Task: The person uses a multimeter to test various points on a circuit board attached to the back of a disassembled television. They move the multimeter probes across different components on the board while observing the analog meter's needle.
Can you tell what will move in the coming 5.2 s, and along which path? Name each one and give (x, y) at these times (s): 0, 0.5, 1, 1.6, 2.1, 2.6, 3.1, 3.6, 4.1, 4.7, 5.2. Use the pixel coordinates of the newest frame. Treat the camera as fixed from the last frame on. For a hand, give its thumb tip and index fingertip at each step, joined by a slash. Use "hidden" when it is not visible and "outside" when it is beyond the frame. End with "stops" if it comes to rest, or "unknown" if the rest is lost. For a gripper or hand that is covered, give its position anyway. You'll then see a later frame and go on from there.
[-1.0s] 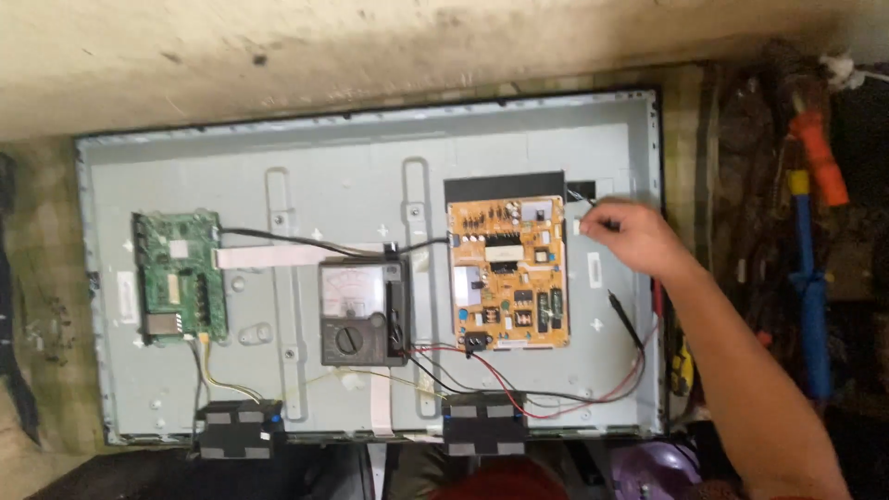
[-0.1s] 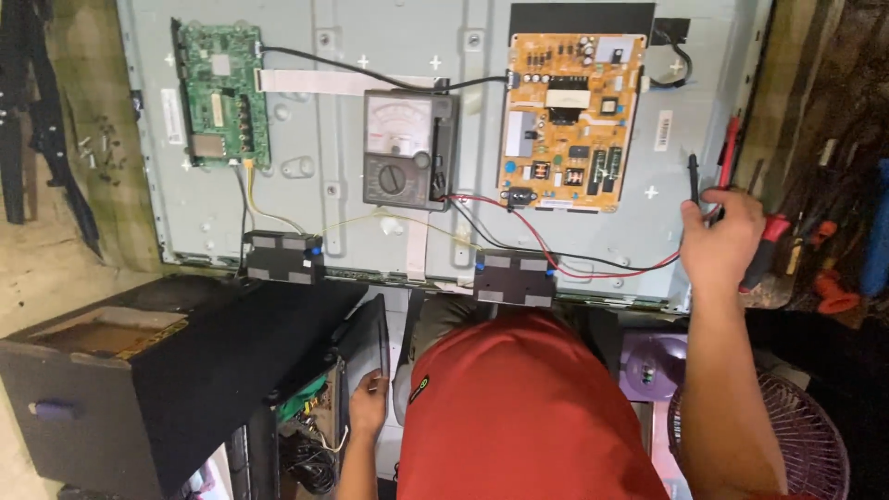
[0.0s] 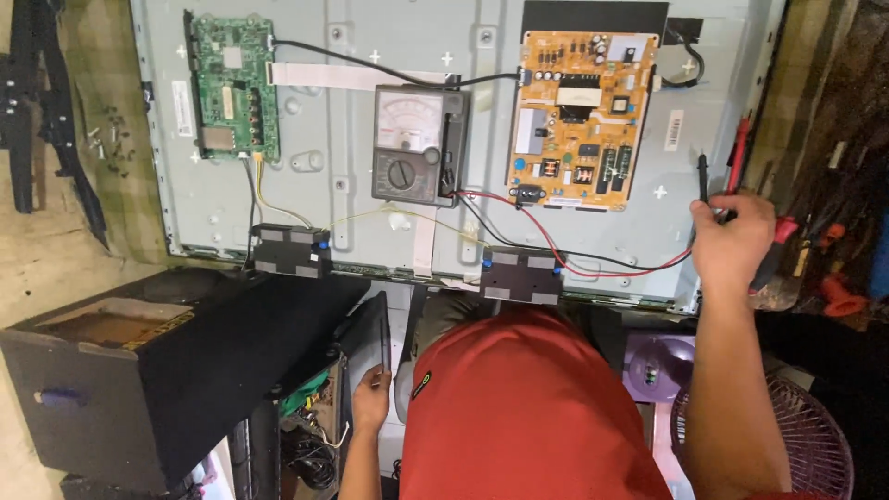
black multimeter probe: (704, 189) (688, 199) (679, 191) (682, 184) (684, 184) (680, 184) (678, 185) (679, 183) (696, 186) (729, 182) hidden
long black cable with white connector: (397, 75) (397, 75) (397, 75) (392, 74) (394, 61) (396, 56) (398, 57) (397, 44) (397, 56) stops
left hand: (386, 373)/(383, 368) (377, 353)/(376, 351) (459, 172)/(454, 165) (515, 88)/(510, 75) (516, 82)/(515, 69) (523, 82)/(519, 66) (521, 77)/(521, 70) (515, 73)/(516, 68) (463, 39)/outside (420, 261)/(422, 243) (415, 282)/(417, 263)
right hand: (698, 204)/(714, 204) (691, 212)/(700, 195) (672, 192)/(690, 198) (674, 188)/(690, 192) (676, 186)/(690, 191) (669, 188)/(688, 191) (670, 190)/(687, 191) (669, 190)/(688, 191) (686, 190)/(702, 197) (707, 190)/(738, 174) (700, 136)/(710, 103)

